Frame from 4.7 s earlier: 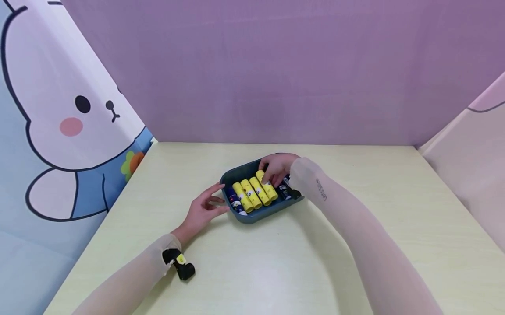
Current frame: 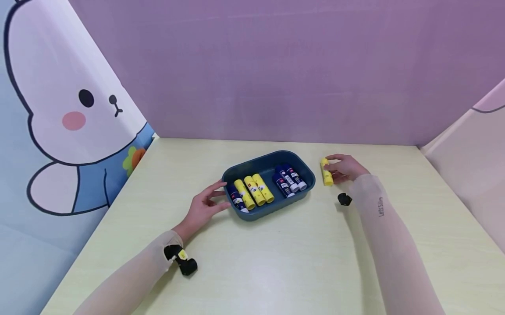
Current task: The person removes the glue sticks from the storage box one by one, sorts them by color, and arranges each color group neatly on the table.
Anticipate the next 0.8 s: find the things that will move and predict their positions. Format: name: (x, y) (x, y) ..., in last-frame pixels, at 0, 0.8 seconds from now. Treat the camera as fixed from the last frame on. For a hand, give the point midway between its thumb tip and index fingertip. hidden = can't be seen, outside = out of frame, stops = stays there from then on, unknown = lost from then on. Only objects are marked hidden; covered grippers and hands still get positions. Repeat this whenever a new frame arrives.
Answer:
right hand: (325, 163) (326, 151)

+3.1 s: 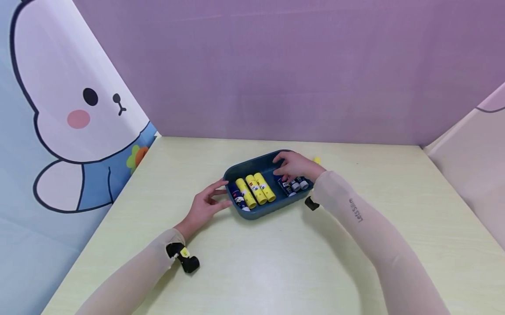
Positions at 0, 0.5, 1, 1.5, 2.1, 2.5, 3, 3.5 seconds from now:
yellow glue stick: (265, 187) (265, 187) (264, 186) (264, 187) (269, 179) (276, 174) (287, 169) (302, 163)
right hand: (272, 167) (264, 178) (259, 184) (260, 184) (266, 176) (274, 169) (286, 164) (301, 158)

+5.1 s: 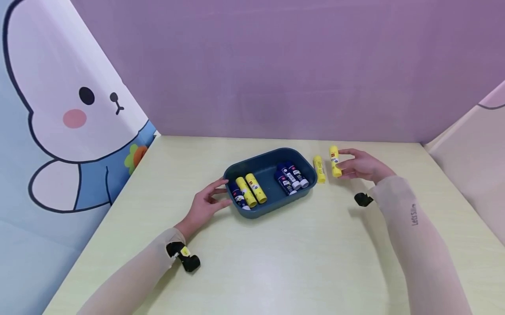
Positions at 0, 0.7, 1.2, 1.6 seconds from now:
right hand: (337, 159) (333, 166) (333, 171) (334, 171)

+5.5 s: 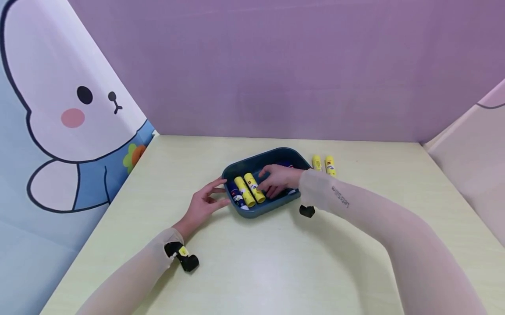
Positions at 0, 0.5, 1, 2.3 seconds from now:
yellow glue stick: (255, 188) (254, 188) (254, 183) (283, 162)
right hand: (256, 184) (251, 188) (253, 183) (283, 160)

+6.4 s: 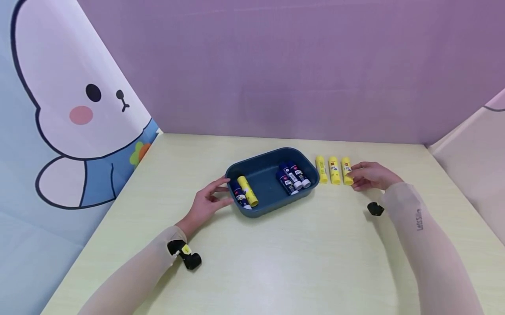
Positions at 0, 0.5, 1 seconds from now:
right hand: (347, 173) (349, 170) (349, 160)

